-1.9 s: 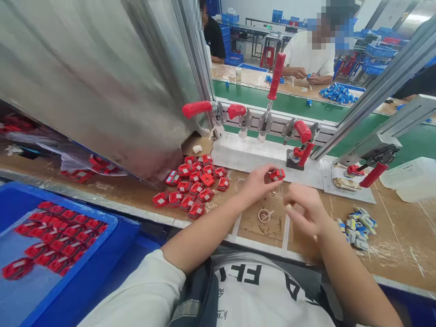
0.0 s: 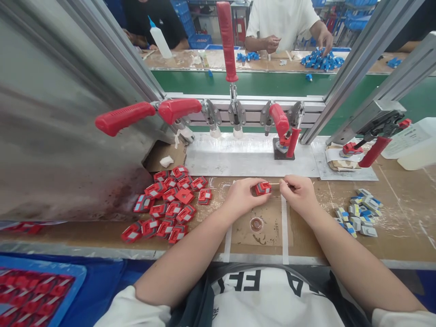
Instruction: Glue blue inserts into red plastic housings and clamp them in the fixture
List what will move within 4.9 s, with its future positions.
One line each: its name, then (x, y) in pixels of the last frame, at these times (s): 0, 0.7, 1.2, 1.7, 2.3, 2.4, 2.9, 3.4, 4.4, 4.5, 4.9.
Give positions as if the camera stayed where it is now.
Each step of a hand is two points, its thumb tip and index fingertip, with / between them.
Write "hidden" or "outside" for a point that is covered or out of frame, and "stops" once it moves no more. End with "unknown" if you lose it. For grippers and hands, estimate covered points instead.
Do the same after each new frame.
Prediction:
red plastic housing: (262, 188) (263, 185) (264, 187) (265, 187) (264, 187) (263, 187) (263, 185) (262, 181) (263, 178) (262, 177) (264, 180)
thin wooden glue stick: (275, 184) (260, 222) (266, 203) (272, 186) (275, 186) (275, 186) (275, 185) (260, 223) stops
blue and grey insert: hidden hidden hidden hidden hidden hidden hidden hidden (338, 190) (316, 191) (283, 177)
left hand: (268, 195)/(267, 189) (266, 192)/(269, 178) (270, 195)/(271, 179) (270, 195)/(271, 179) (269, 194)/(270, 179) (269, 194)/(270, 179) (267, 193)/(268, 180) (266, 189)/(264, 176) (268, 190)/(266, 166) stops
right hand: (281, 182)/(295, 193) (264, 223)/(279, 228) unknown

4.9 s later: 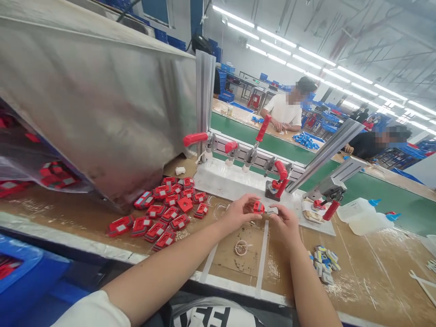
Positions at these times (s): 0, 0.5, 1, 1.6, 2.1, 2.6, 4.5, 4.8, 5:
red plastic housing: (259, 208) (259, 215) (262, 216) (262, 193) (276, 184) (274, 182) (275, 185) stops
red plastic housing: (202, 211) (202, 211) (202, 211) (202, 211) (202, 211) (202, 211) (202, 211) (202, 211) (215, 210)
red toggle clamp handle: (281, 188) (281, 188) (281, 188) (281, 188) (298, 187) (295, 186) (286, 187) (282, 187) (282, 188)
left hand: (262, 217)/(261, 200) (261, 223)/(262, 211) (267, 223)/(272, 211) (267, 201)/(266, 194) (279, 193)/(277, 187) (275, 186)/(275, 179) (273, 187)/(275, 181) unknown
right hand: (270, 212)/(268, 208) (265, 220)/(258, 210) (267, 212)/(262, 206) (295, 194)/(287, 197) (310, 193)/(306, 191) (299, 185)/(293, 184) (282, 194)/(279, 196) (271, 197)/(270, 197) (269, 212)/(270, 212)

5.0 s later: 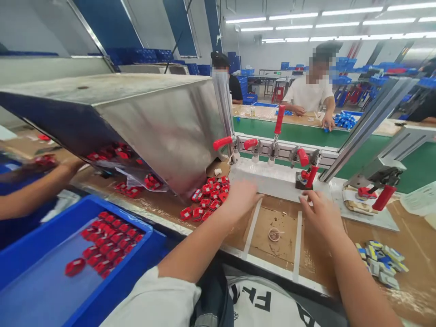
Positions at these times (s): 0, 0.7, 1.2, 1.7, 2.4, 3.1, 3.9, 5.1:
red plastic housing: (247, 200) (288, 198) (285, 205) stops
thin wooden glue stick: (278, 233) (276, 233) (298, 204) (296, 203) (297, 205) (278, 233) (294, 207) (296, 206)
left hand: (266, 198)/(259, 195) (290, 205)/(288, 196) (290, 213)/(288, 204) (292, 215)/(290, 206) (289, 214)/(287, 204) stops
right hand: (298, 201)/(300, 201) (277, 232)/(289, 242) (305, 199)/(313, 214) (303, 199)/(312, 213) (304, 203)/(316, 216) (280, 232)/(295, 241) (300, 202)/(310, 217) (303, 204)/(315, 217)

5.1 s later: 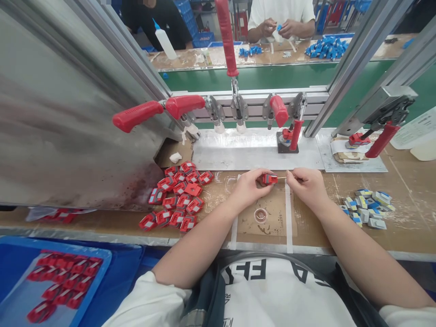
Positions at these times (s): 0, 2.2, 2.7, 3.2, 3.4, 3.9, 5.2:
red plastic housing: (269, 179) hidden hidden (273, 173) (267, 172) stops
thin wooden glue stick: (280, 178) hidden hidden hidden (263, 214) stops
blue and grey insert: hidden hidden hidden hidden (290, 165) (293, 167) (283, 172)

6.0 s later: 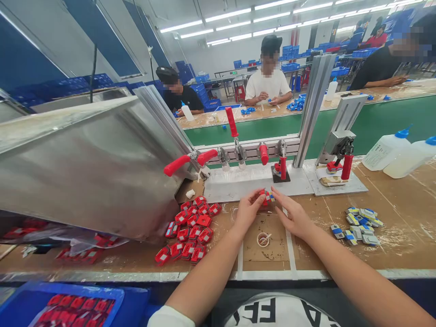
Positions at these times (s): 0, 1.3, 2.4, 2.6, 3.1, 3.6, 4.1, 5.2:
red plastic housing: (265, 198) (283, 184) (279, 163) (279, 164) stops
red plastic housing: (215, 210) (215, 210) (215, 210) (215, 210) (215, 210) (237, 204) (261, 198) (270, 205)
thin wooden glue stick: (266, 237) (266, 237) (266, 237) (266, 237) (266, 237) (266, 237) (265, 236) (275, 199)
red toggle clamp handle: (283, 168) (283, 168) (291, 159) (288, 161) (286, 163) (284, 167) stops
left hand: (266, 196)/(267, 191) (284, 192)/(285, 182) (284, 169)/(280, 161) (283, 170)/(281, 162) (282, 172)/(280, 162) (224, 208)/(220, 207) (264, 204)/(262, 199) (275, 212)/(273, 202)
right hand: (277, 209)/(270, 193) (295, 183)/(289, 179) (287, 153)/(284, 156) (284, 169)/(283, 167) (279, 179)/(277, 176) (273, 205)/(278, 210) (264, 236)/(276, 239) (279, 193)/(289, 204)

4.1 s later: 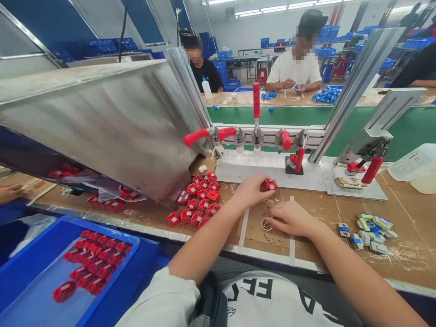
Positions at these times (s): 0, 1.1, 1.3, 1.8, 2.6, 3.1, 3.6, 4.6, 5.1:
red plastic housing: (270, 185) (278, 194) (277, 194) (276, 194) (277, 194) (277, 193) (276, 194) (276, 185) (308, 224)
thin wooden glue stick: (269, 222) (284, 189) (285, 189) (283, 197) (285, 192) (282, 192) (285, 194) (269, 221) hidden
left hand: (273, 192)/(271, 186) (282, 202)/(281, 192) (282, 201)/(281, 192) (280, 200)/(280, 191) (279, 201)/(280, 191) (279, 201)/(281, 192) (278, 201)/(280, 192) (281, 190)/(277, 182) (312, 235)/(310, 215)
right hand: (268, 221)/(279, 226) (290, 184)/(298, 196) (291, 184)/(300, 196) (288, 193)/(300, 204) (292, 186)/(300, 200) (286, 187)/(295, 198) (290, 190)/(299, 200) (347, 233)/(342, 224) (345, 241)/(323, 215)

